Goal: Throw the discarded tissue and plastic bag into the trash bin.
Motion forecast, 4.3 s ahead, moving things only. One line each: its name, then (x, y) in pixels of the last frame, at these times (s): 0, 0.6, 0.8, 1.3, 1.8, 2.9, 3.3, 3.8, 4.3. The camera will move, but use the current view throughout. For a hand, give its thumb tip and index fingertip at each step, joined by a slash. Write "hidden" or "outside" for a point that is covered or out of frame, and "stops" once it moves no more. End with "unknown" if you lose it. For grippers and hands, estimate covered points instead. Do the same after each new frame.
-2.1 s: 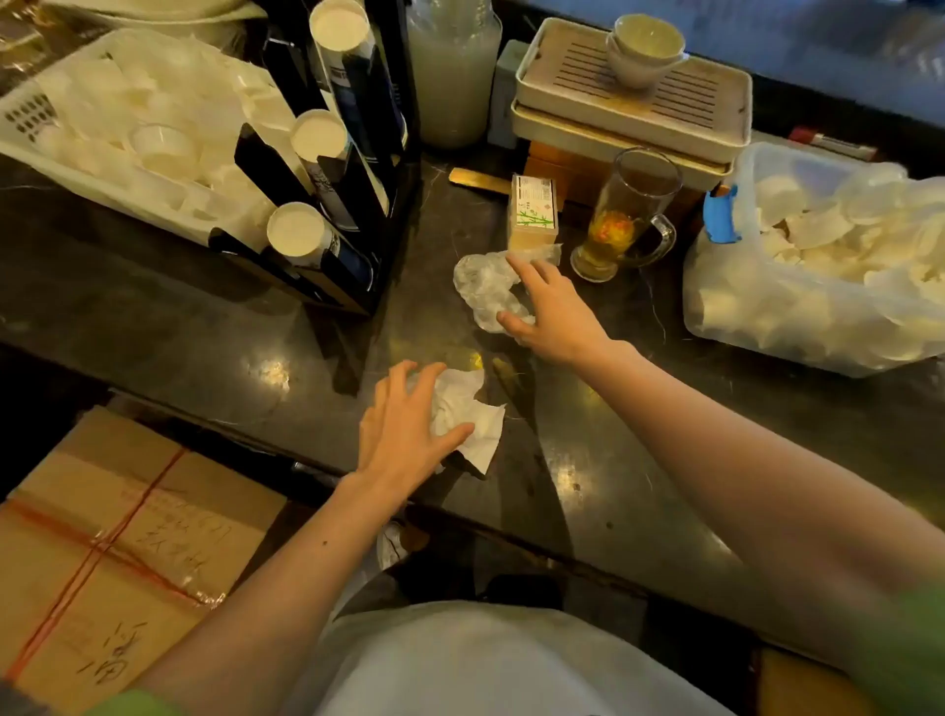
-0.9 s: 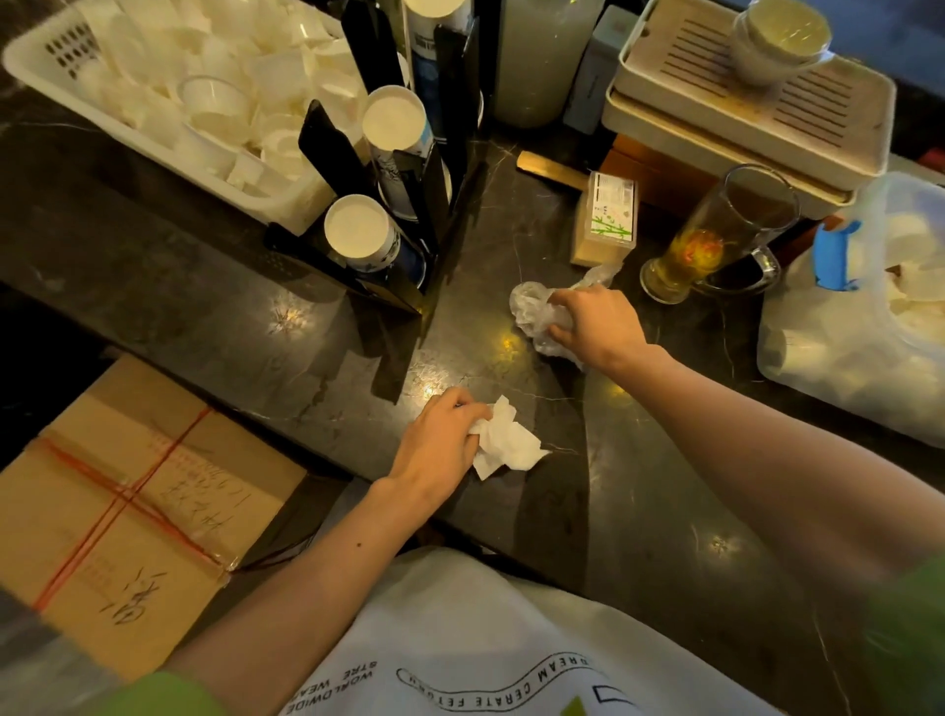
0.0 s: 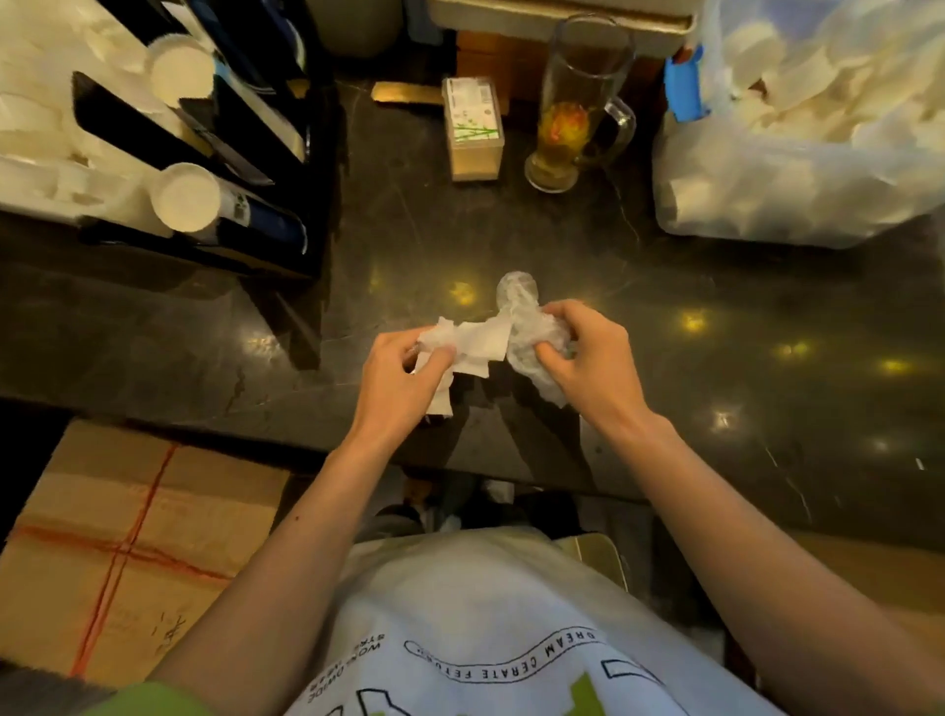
crumpled white tissue: (462, 351) (476, 481) (511, 535) (583, 688) outside (565, 571) (569, 559) (563, 576) (563, 576)
crumpled clear plastic bag: (532, 334) (571, 525) (596, 610) outside outside (571, 598) (569, 588) (575, 595) (575, 595)
left hand: (451, 345)/(450, 329) (471, 479)/(485, 450) (507, 535)/(527, 507) (590, 695)/(611, 671) outside/(630, 715) (571, 574)/(575, 563) (572, 569)/(579, 557) (581, 582)/(583, 575) (615, 631)/(617, 615)
right hand: (538, 345)/(543, 320) (560, 544)/(580, 538) (587, 631)/(612, 630) outside outside (590, 602)/(599, 609) (583, 594)/(598, 602) (586, 607)/(596, 602) (620, 662)/(632, 657)

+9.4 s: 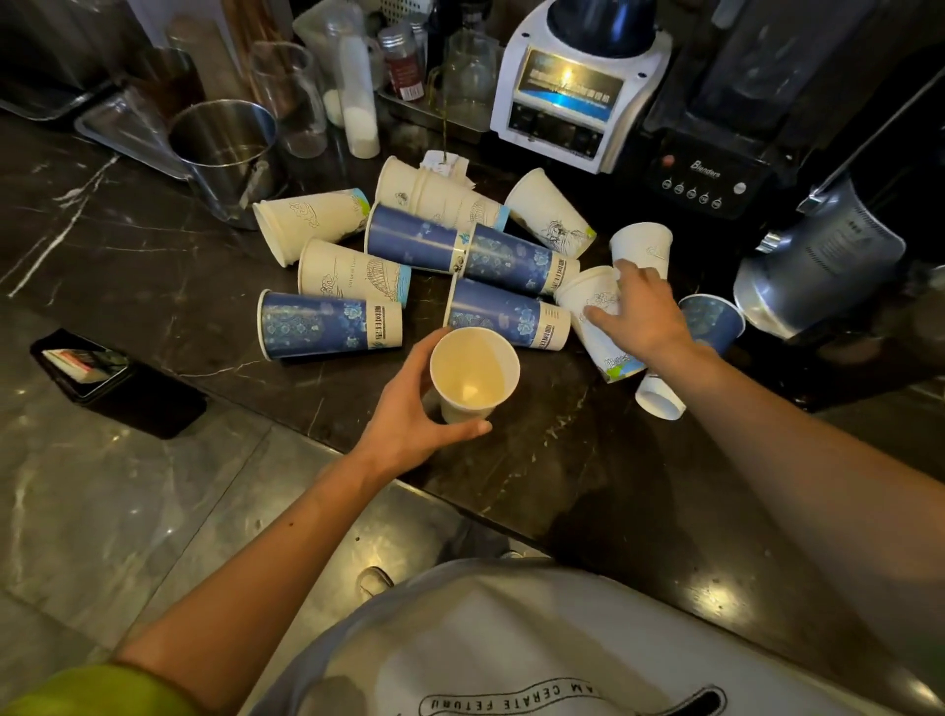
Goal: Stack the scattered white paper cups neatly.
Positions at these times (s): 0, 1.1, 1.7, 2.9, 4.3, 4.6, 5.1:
white paper cup: (472, 381) (470, 377) (454, 412) (432, 404) (427, 396) (432, 393) (448, 380)
white paper cup: (600, 320) (537, 272) (469, 367) (424, 358) hidden hidden hidden
white paper cup: (641, 248) (641, 248) (641, 248) (637, 248) (427, 336) (429, 338) (438, 328)
white paper cup: (551, 213) (551, 213) (551, 213) (551, 213) (551, 213) (551, 213) (534, 199)
left hand: (484, 427)/(449, 332) (478, 415)/(437, 312) (468, 421)/(446, 327) (438, 396)/(387, 322) (434, 384)/(395, 314) (440, 384)/(396, 311) (456, 365)/(404, 304)
right hand: (587, 310)/(617, 268) (539, 318)/(609, 211) (481, 408)/(499, 326) (627, 265)/(679, 239) (473, 354)/(456, 289) (532, 264)/(531, 221) (530, 225)/(550, 186)

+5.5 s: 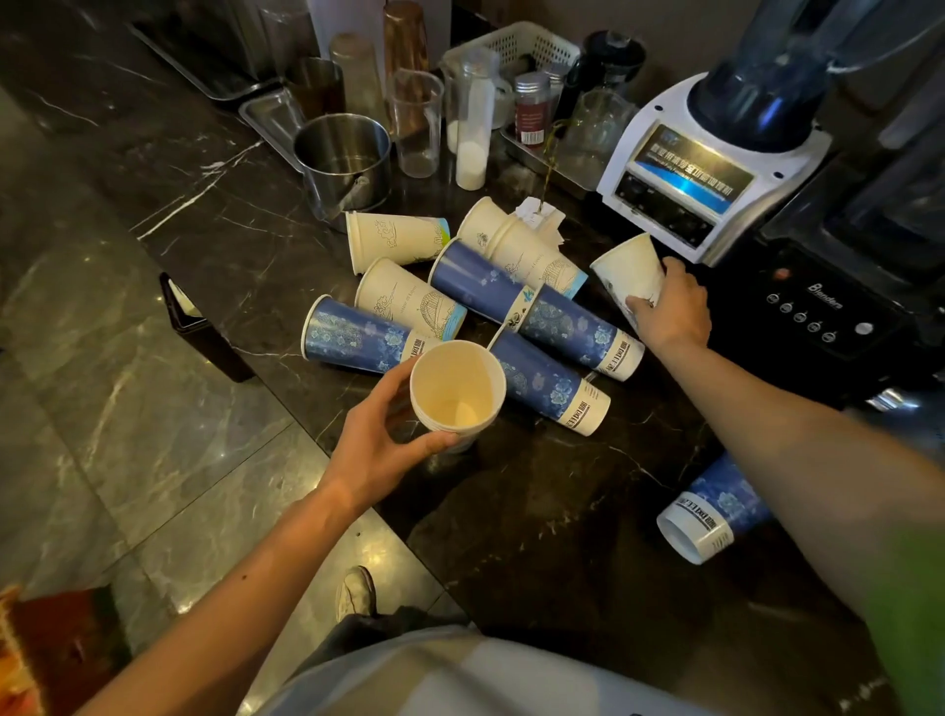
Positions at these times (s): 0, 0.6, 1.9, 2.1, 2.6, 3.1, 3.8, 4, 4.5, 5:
white paper cup: (455, 440) (452, 442) (240, 412) (223, 399) (223, 320) (249, 291) (237, 261) stops
white paper cup: (632, 278) (513, 291) (238, 351) (224, 335) (208, 255) hidden hidden hidden hidden hidden
white paper cup: (409, 300) (409, 300) (392, 284) (393, 288) (351, 190) (247, 181) (272, 228) (270, 226) (275, 227) hidden
white paper cup: (396, 239) (396, 239) (396, 239) (396, 239) (396, 239) (395, 243) (393, 249) (372, 232) (306, 98) (280, 216)
left hand: (459, 437)/(430, 353) (458, 440)/(432, 360) (238, 406)/(232, 317) (227, 386)/(220, 304) (215, 306)/(202, 236) (246, 272)/(237, 215) (238, 255)/(239, 197) (237, 252)/(237, 197) (240, 258)/(247, 205) (240, 252)/(246, 204)
right hand: (633, 301)/(668, 265) (507, 355)/(552, 275) (365, 295)/(378, 242) (365, 302)/(375, 260) (333, 182)/(365, 138) (232, 199)/(272, 124) (365, 272)/(359, 206) (344, 250)/(355, 185) (239, 105)/(309, 27) (239, 230)/(279, 162)

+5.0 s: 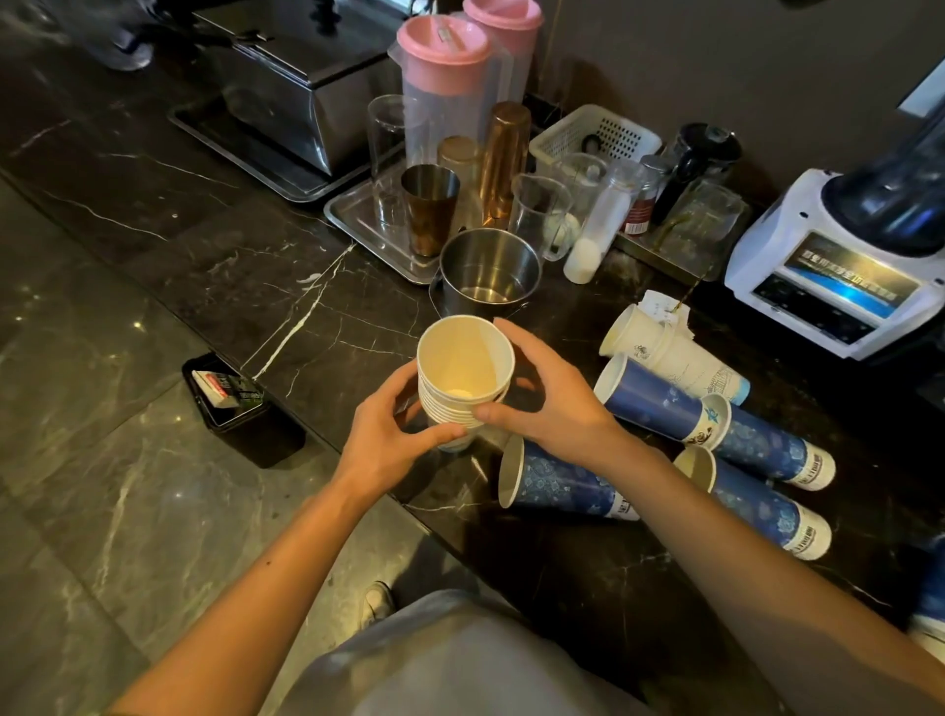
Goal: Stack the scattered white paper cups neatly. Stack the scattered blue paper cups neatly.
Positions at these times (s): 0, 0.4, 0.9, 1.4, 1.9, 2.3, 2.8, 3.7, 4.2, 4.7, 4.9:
white paper cup: (455, 438) (480, 433) (508, 429) (509, 428) (512, 426) (510, 427) (513, 420) (453, 406) (449, 399) stops
white paper cup: (465, 365) (503, 360) (537, 358) (538, 357) (540, 357) hidden hidden hidden hidden hidden hidden
nested white paper cups: (675, 356) (675, 356) (658, 345) (678, 338) (656, 262) (598, 283) (546, 344) (463, 326) stops
blue paper cup: (563, 483) (563, 483) (563, 483) (563, 483) (563, 483) (563, 483) (563, 483) (563, 483) (563, 483) (559, 481) (575, 464)
left hand: (465, 429)/(438, 359) (497, 420)/(474, 348) (528, 414)/(504, 345) (527, 415)/(504, 346) (527, 416)/(508, 346) (529, 416)/(509, 348) (529, 400)/(504, 321) (439, 338)/(434, 298) (520, 465)/(525, 430) (540, 515)/(526, 428) (583, 508)/(548, 406)
right hand: (474, 410)/(491, 321) (589, 339)/(604, 286) (647, 364)/(628, 301) (663, 350)/(668, 323) (671, 283)/(709, 249) (608, 319)/(643, 267) (555, 389)/(583, 308) (489, 349)/(487, 311) (557, 457)/(568, 390) (584, 513)/(582, 448) (592, 517)/(610, 444)

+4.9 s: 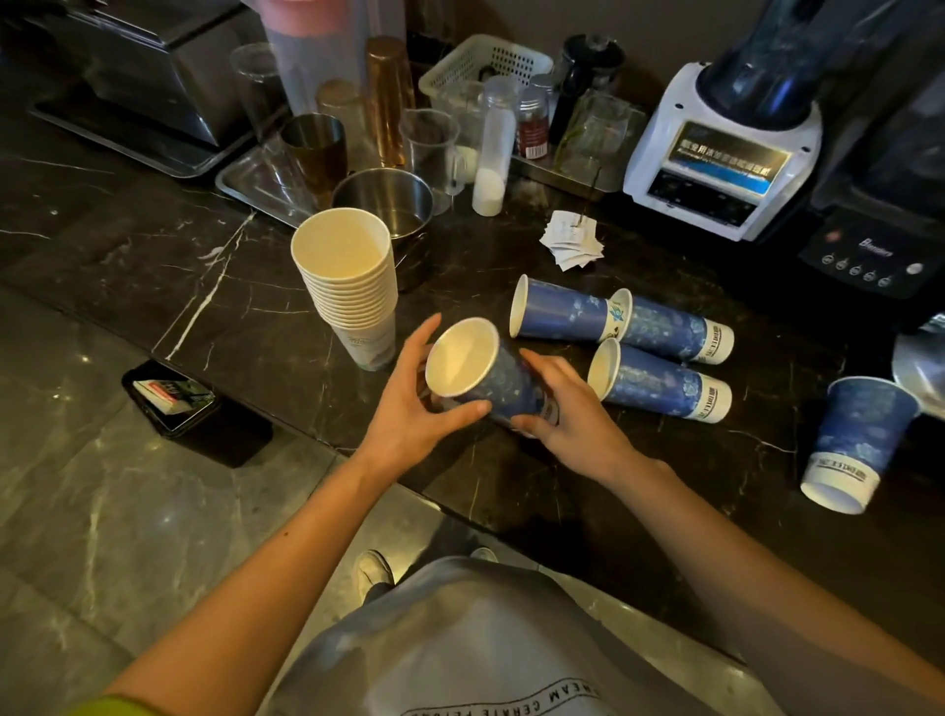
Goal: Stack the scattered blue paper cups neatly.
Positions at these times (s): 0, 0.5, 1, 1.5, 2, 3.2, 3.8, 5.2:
blue paper cup: (489, 375) (562, 372) (576, 368) (595, 372) (606, 393) (690, 418) (674, 413) (626, 417)
blue paper cup: (659, 382) (661, 379) (668, 362) (718, 260) (640, 354) (726, 377) hidden hidden
blue paper cup: (858, 441) (858, 441) (858, 441) (858, 441) (858, 441) outside (705, 363) (651, 364)
blue paper cup: (670, 329) (670, 329) (670, 329) (670, 329) (670, 329) (670, 329) (670, 329) (843, 237)
left hand: (489, 406)/(447, 321) (574, 411)/(541, 332) (589, 407)/(552, 328) (593, 409)/(583, 328) (628, 414)/(612, 328) (717, 436)/(686, 347) (691, 424)/(660, 334) (640, 407)/(602, 322)
right hand: (511, 419)/(519, 350) (621, 399)/(646, 338) (647, 389)/(690, 321) (685, 311)/(776, 247) (641, 402)/(673, 343) (832, 372)/(910, 310) (772, 390)/(798, 334) (803, 293)/(821, 244)

